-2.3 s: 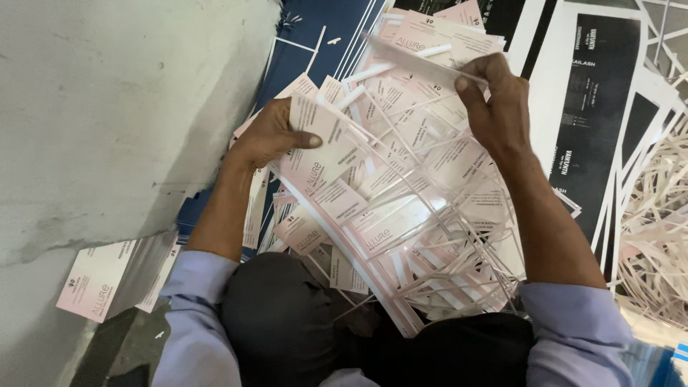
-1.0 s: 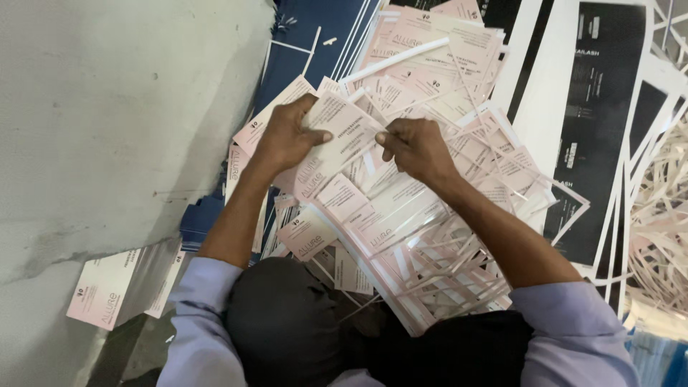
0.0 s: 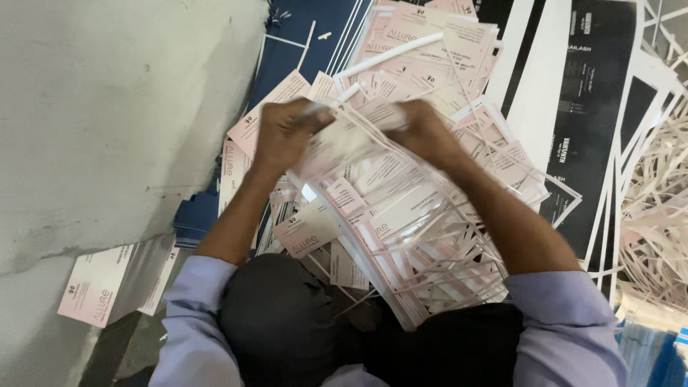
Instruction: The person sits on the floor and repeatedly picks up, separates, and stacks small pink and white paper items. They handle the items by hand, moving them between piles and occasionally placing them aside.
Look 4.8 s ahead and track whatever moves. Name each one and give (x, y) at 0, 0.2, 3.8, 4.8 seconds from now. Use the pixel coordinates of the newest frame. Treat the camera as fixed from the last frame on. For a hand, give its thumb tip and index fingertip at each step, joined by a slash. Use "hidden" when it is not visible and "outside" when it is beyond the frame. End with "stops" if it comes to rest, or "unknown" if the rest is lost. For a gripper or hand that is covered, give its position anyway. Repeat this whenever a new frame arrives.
stack of pink Allure cards: (349, 138) (438, 73) hidden (375, 137)
small bunch of pink Allure cards: hidden hidden (284, 103) (225, 111)
pink and white offcut frames: (392, 215) (373, 206) (388, 200) (388, 200)
left hand: (325, 113)/(325, 112) (272, 96)/(276, 107) (276, 125)/(259, 91) (235, 116)/(220, 92)
right hand: (380, 133)/(380, 124) (455, 93)/(460, 97) (601, 266)/(613, 244) (389, 153)/(386, 142)

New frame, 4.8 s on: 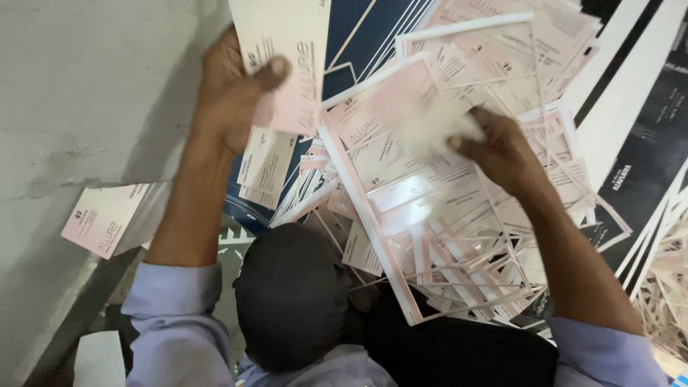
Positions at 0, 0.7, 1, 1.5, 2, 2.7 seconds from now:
stack of pink Allure cards: (435, 124) (478, 99) (431, 155) (479, 115) (493, 126) (507, 109)
small bunch of pink Allure cards: (282, 59) (276, 138) (277, 141) (281, 142) (269, 125) (381, 101)
left hand: (293, 67)/(280, 35) (301, 138)/(286, 118) (291, 163)/(245, 126) (295, 163)/(255, 118) (267, 137)/(252, 110) (387, 112)/(386, 81)
right hand: (447, 145)/(446, 131) (485, 153)/(502, 126) (464, 177)/(464, 160) (474, 153)/(477, 137) (485, 146)/(485, 133) (480, 135)/(486, 114)

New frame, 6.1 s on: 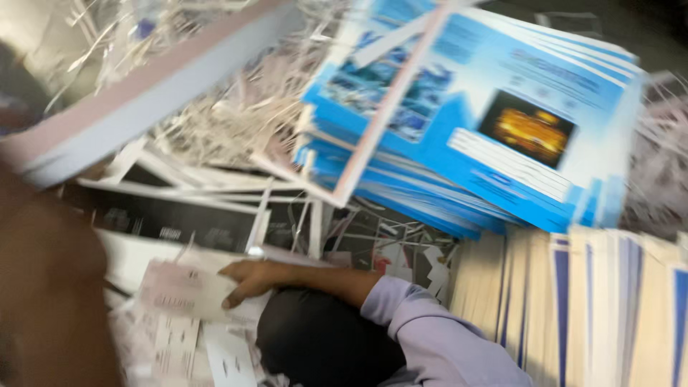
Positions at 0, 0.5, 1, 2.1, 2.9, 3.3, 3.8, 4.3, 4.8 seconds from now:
stack of pink Allure cards: (193, 290) (207, 267) (214, 238) (109, 293) (194, 371) (122, 364) (65, 345) (92, 338) (115, 329)
single pink Allure card: hidden hidden hidden hidden outside outside outside (99, 354) hidden
pink and white paper border strip: hidden hidden hidden hidden (145, 346) (60, 282) stops
right hand: (227, 305)/(221, 278) (252, 288)/(252, 275) (226, 253)/(229, 244) (135, 304)/(115, 286) (192, 354)/(183, 359) (138, 352)/(122, 350) (100, 355)/(90, 346) (102, 343)/(108, 316) (119, 337)/(119, 326)

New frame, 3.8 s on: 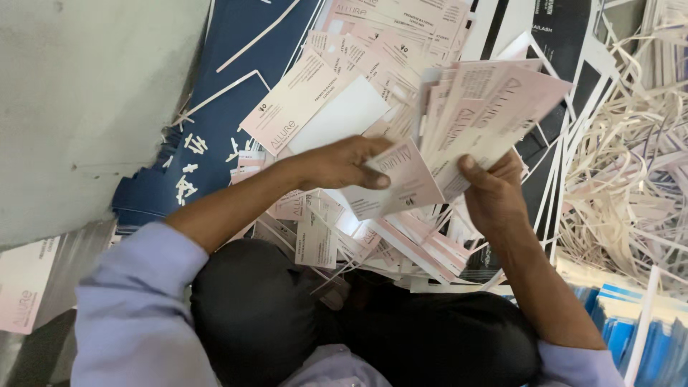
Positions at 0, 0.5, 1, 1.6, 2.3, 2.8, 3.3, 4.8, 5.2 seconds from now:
stack of pink Allure cards: (484, 118) (456, 120) (439, 123) (425, 134) stops
single pink Allure card: (392, 181) (431, 125) hidden hidden hidden hidden hidden hidden hidden
handful of pink Allure cards: hidden hidden hidden hidden hidden hidden (282, 155) (335, 81) (325, 92)
left hand: (384, 191)/(398, 169) (424, 114)/(406, 90) (346, 157)/(328, 108) (295, 123)/(294, 89) (306, 107)/(286, 73) (327, 195)/(311, 143) (317, 159)/(294, 131) (338, 119)/(303, 60) (323, 100)/(306, 74)
right hand: (466, 160)/(468, 138) (459, 142)/(470, 127) (434, 133)/(436, 121) (427, 143)/(426, 131) (427, 146)/(425, 132) (424, 146)/(423, 133) stops

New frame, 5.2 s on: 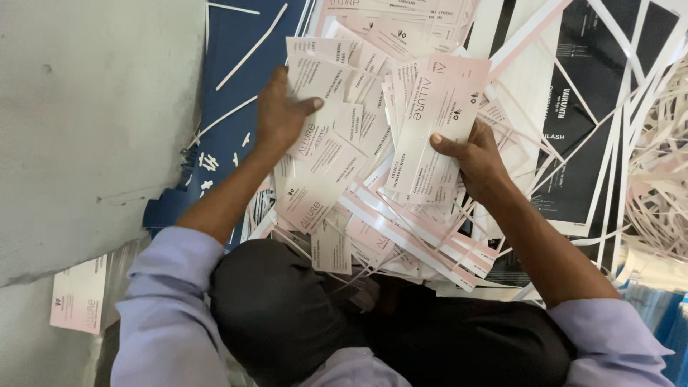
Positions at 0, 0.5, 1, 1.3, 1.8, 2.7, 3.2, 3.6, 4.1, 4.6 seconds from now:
stack of pink Allure cards: (435, 129) (435, 126) (447, 113) (416, 119) (443, 118) (433, 98) (410, 112) (412, 103) (397, 102) (352, 113)
handful of pink Allure cards: (320, 91) (262, 65) (300, 62) (396, 126) hidden hidden hidden hidden hidden hidden
few pink Allure cards: hidden (321, 205) (321, 205) (321, 205) (321, 205) (289, 87) (400, 104) hidden hidden hidden
left hand: (319, 101)/(299, 76) (257, 59)/(260, 47) (285, 27)/(262, 7) (396, 96)/(380, 67) (286, 206)/(323, 169) (262, 113)/(262, 77) (370, 137)/(369, 93) (370, 146)/(363, 124) (337, 121)/(340, 98) (328, 124)/(313, 103)
right hand: (433, 141)/(431, 126) (433, 137)/(435, 122) (437, 126)/(447, 105) (417, 112)/(420, 101) (444, 143)/(459, 107) (418, 115)/(440, 85) (395, 115)/(408, 89) (399, 107)/(413, 78) (429, 107)/(444, 80) (384, 123)/(393, 96)

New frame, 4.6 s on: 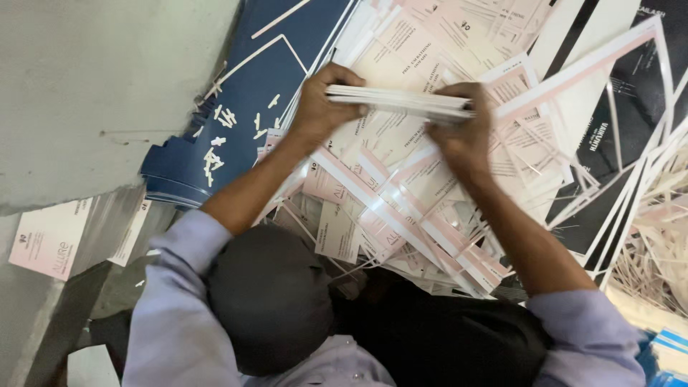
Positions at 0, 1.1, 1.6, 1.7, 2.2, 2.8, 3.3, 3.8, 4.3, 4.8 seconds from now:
stack of pink Allure cards: (400, 102) (18, 248) outside outside (13, 234) (13, 234) hidden hidden hidden hidden
pink and white paper border strip: (564, 81) (564, 81) (564, 81) (564, 81) (564, 81) (564, 81) (564, 81) (493, 111) outside (660, 35)
tangle of paper offcut strips: hidden hidden hidden hidden hidden (426, 185) (426, 185) (432, 181) (391, 75) (389, 99)
left hand: (368, 108)/(359, 82) (35, 265)/(22, 268) outside/(7, 245) outside/(6, 240) (13, 288)/(35, 268) (312, 108)/(302, 69) (411, 123)/(448, 68) (454, 103)/(462, 79) (414, 27)/outside (367, 37)/(378, 6)
right hand: (429, 120)/(449, 95) (110, 203)/(102, 196) (97, 237)/(101, 222) (75, 231)/(87, 214) (125, 222)/(133, 220) (443, 86)/(485, 35) (609, 119)/(681, 100) (591, 136)/(641, 115) (645, 130)/(637, 129) (591, 126)/(588, 129)

